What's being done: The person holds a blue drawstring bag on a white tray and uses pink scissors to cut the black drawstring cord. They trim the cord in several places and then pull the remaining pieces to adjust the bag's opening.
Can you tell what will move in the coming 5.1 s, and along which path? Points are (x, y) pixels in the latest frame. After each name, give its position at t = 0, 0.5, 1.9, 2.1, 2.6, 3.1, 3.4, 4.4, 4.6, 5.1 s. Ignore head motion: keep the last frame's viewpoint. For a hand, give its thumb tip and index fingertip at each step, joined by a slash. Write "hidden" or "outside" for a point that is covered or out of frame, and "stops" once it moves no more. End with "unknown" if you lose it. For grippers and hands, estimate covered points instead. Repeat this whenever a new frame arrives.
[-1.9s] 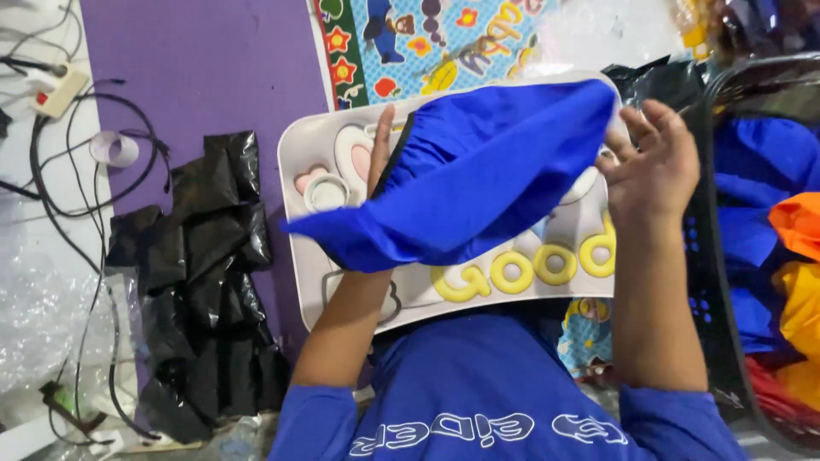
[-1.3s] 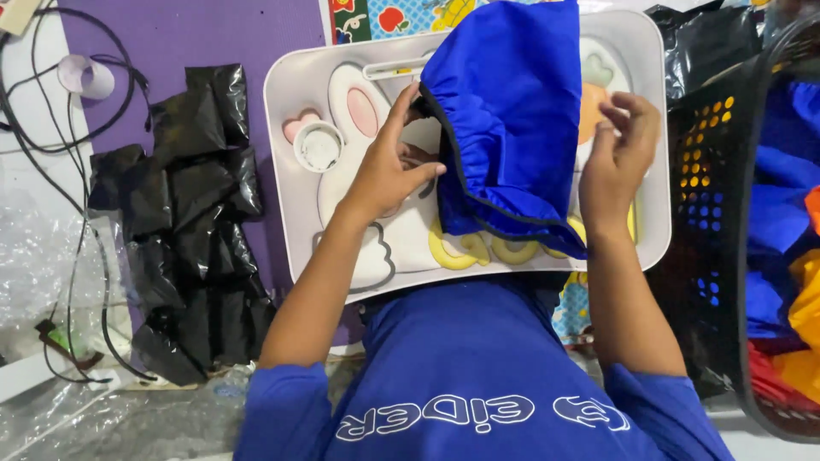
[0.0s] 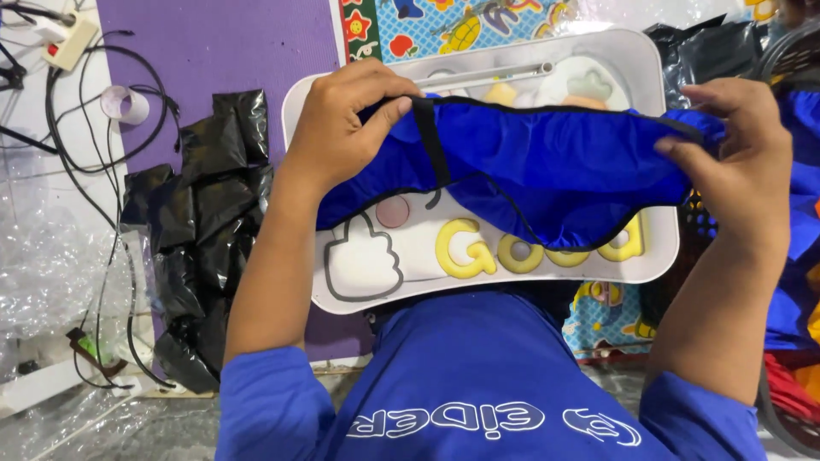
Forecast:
blue fabric bag with black trim: (512, 164) (527, 173) (497, 148) (490, 150) (445, 143) (457, 141) (446, 141) (468, 141) stops
left hand: (409, 107)/(418, 99) (414, 118)/(427, 104) (387, 92)/(383, 82) (418, 134)/(410, 124) (516, 144)/(527, 165) (484, 139)/(479, 139) (517, 171)/(496, 144) (502, 180)/(501, 180) (485, 184)/(478, 184) (490, 190)/(502, 187)
right hand: (662, 149)/(688, 96) (671, 164)/(686, 133) (634, 190)/(669, 178) (637, 183)/(664, 191) (593, 218)/(596, 213) (626, 221)/(625, 227) (593, 220)/(603, 221) (604, 212)/(600, 215) (614, 208)/(607, 212) (600, 196)/(604, 191)

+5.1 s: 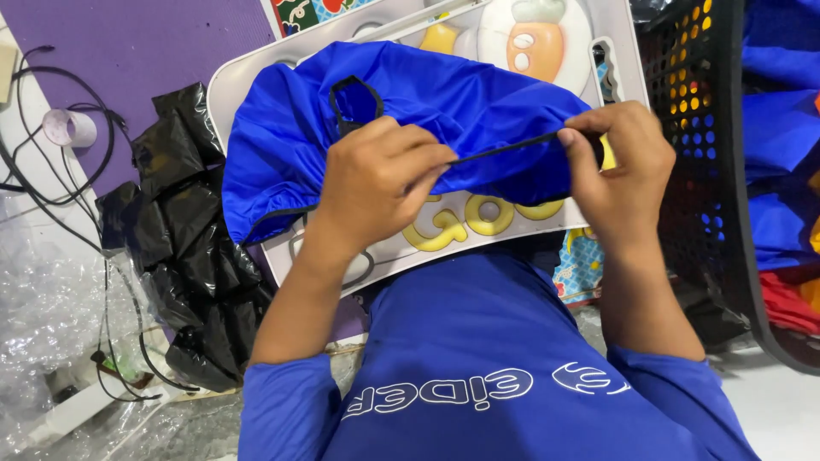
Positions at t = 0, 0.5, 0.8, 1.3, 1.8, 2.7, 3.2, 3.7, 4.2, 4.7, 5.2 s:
blue fabric bag with black trim: (400, 109) (399, 113) (396, 115) (393, 120) (392, 131) (378, 122) (399, 138) (400, 119) (399, 113) (397, 127) (403, 127)
left hand: (438, 160)/(450, 155) (429, 142)/(434, 161) (407, 140)/(409, 162) (393, 133)/(401, 138) (399, 160)/(398, 171) (431, 169)/(447, 169) (386, 120)/(391, 119) (300, 33)/(314, 29) (294, 15)/(303, 5) (572, 189)/(599, 143) (543, 100)/(551, 92)
right hand: (573, 135)/(576, 128) (571, 135)/(561, 148) (614, 142)/(613, 169) (625, 147)/(628, 150) (611, 142)/(609, 143) (468, 161)/(473, 151) outside/(773, 131) (757, 191)/(757, 200) (781, 245)/(784, 241) (741, 298)/(754, 288) (674, 233)/(672, 223)

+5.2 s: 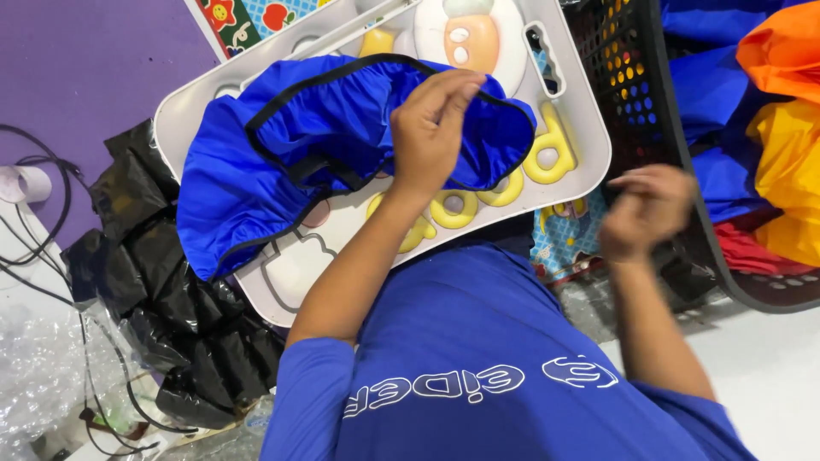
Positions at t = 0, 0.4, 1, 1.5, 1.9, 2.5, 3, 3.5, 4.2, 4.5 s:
blue fabric bag with black trim: (346, 138) (334, 142) (334, 137) (344, 138) (341, 142) (329, 140) (335, 124) (332, 146) (350, 141) (346, 140)
pink-handled scissors: hidden hidden hidden hidden (603, 183) (606, 161) (527, 216) (585, 141) (555, 139) (577, 123)
left hand: (475, 88)/(482, 79) (435, 71)/(446, 58) (452, 108)/(454, 107) (443, 111)/(447, 112) (445, 126)/(426, 125) (434, 62)/(445, 60) (403, 142)/(408, 148) (432, 161)/(433, 158) (465, 109)/(477, 125) (452, 118)/(475, 126)
right hand: (635, 194)/(631, 186) (539, 213)/(552, 199) (559, 206)/(566, 204) (578, 210)/(580, 207) (609, 183)/(601, 180) (606, 192)/(604, 195) (578, 264)/(527, 245) (562, 197)/(565, 179) (506, 178)/(532, 163) (504, 171)/(541, 155)

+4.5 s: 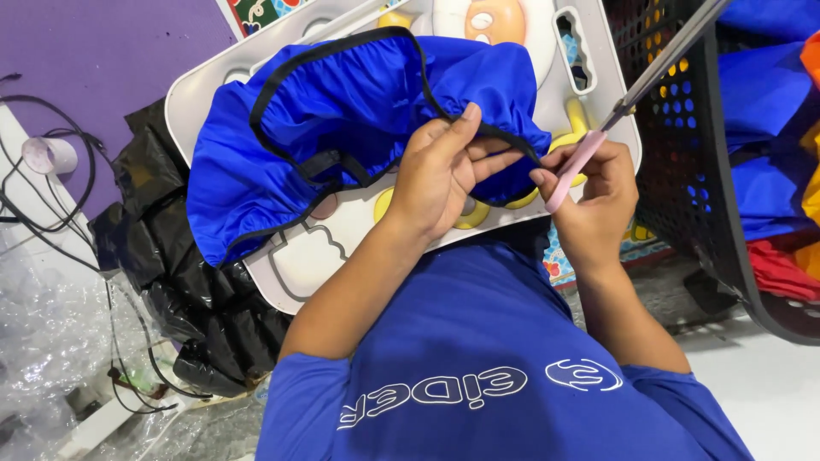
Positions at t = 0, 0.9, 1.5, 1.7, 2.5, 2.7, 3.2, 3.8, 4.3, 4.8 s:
blue fabric bag with black trim: (359, 128) (326, 132) (341, 137) (344, 142) (281, 117) (297, 115) (321, 78) (314, 73) (313, 69) (298, 60)
left hand: (474, 110)/(499, 120) (417, 117)/(412, 97) (466, 159)/(474, 144) (435, 171)/(432, 161) (215, 123)/(205, 137) (310, 102)/(312, 124) (325, 77)/(303, 48) (310, 66)/(302, 46) (324, 73)/(312, 61) (325, 57)/(328, 73)
right hand: (526, 170)/(569, 154) (602, 175)/(624, 149) (557, 175)/(570, 140) (504, 137)/(501, 136) (522, 100)/(543, 78) (427, 146)/(454, 98) (436, 3)/outside (437, 5)/outside (425, 15)/(424, 1) (348, 82)/(353, 55)

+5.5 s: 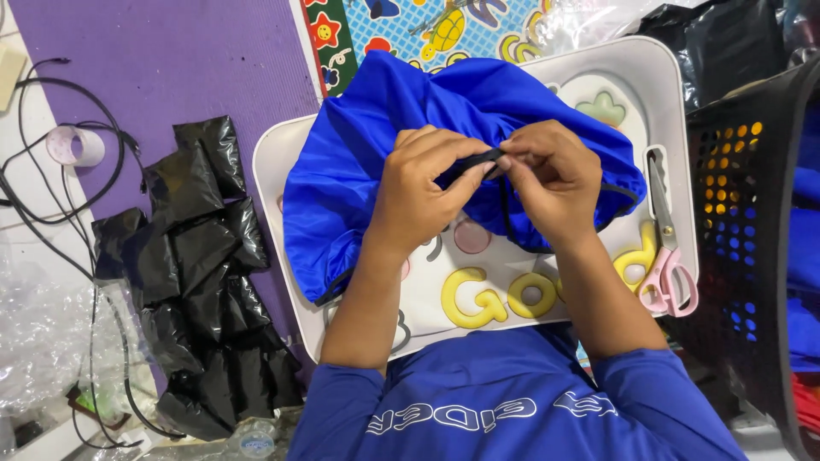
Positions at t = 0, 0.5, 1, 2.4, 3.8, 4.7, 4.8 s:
blue fabric bag with black trim: (455, 147) (458, 154) (486, 163) (460, 174) (444, 171) stops
pink-handled scissors: (668, 243) (668, 243) (680, 212) (639, 259) (573, 228) (564, 231) (564, 229)
left hand: (492, 164)/(492, 150) (491, 178)/(500, 172) (485, 184)/(490, 172) (474, 168)/(482, 160) (482, 192)/(491, 179) (487, 186)/(494, 187) (488, 186)/(493, 187)
right hand: (505, 155)/(509, 147) (509, 165)/(510, 167) (679, 211)/(691, 207) (615, 317)/(629, 288) (573, 296)/(584, 263) (549, 299)/(570, 261) (553, 293)/(572, 261)

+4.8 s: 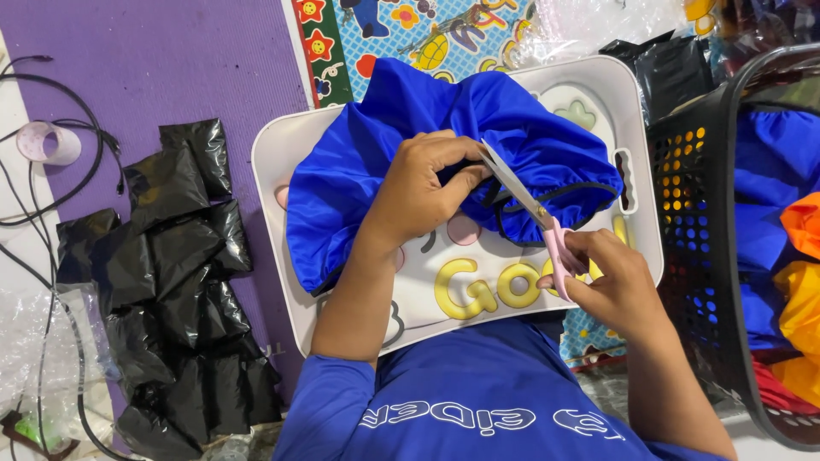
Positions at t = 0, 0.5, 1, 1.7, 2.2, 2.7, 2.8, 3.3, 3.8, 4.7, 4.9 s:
blue fabric bag with black trim: (448, 154) (448, 156) (448, 154) (448, 156) (448, 156) (450, 160) (450, 160) (456, 164) (460, 164) stops
pink-handled scissors: (547, 223) (557, 220) (553, 220) (570, 220) (548, 224) (571, 219) (566, 223) (543, 230) (560, 227) (564, 231) (561, 237)
left hand: (486, 168)/(492, 168) (488, 168)/(499, 166) (482, 179)/(493, 163) (485, 178)/(496, 169) (483, 182)/(493, 170) (482, 183)/(495, 175) (483, 184)/(496, 175) (491, 178)/(500, 178) (490, 171)/(501, 174) (489, 189)/(499, 180) (490, 188)/(501, 177)
right hand: (541, 278)/(558, 246) (543, 287)/(565, 244) (550, 286)/(570, 244) (553, 294)/(573, 249) (552, 284)/(565, 247) (559, 292)/(572, 253) (555, 298)/(568, 254) (538, 289)/(553, 254) (543, 292)/(563, 251) (557, 294)/(572, 256) (556, 303)/(572, 262)

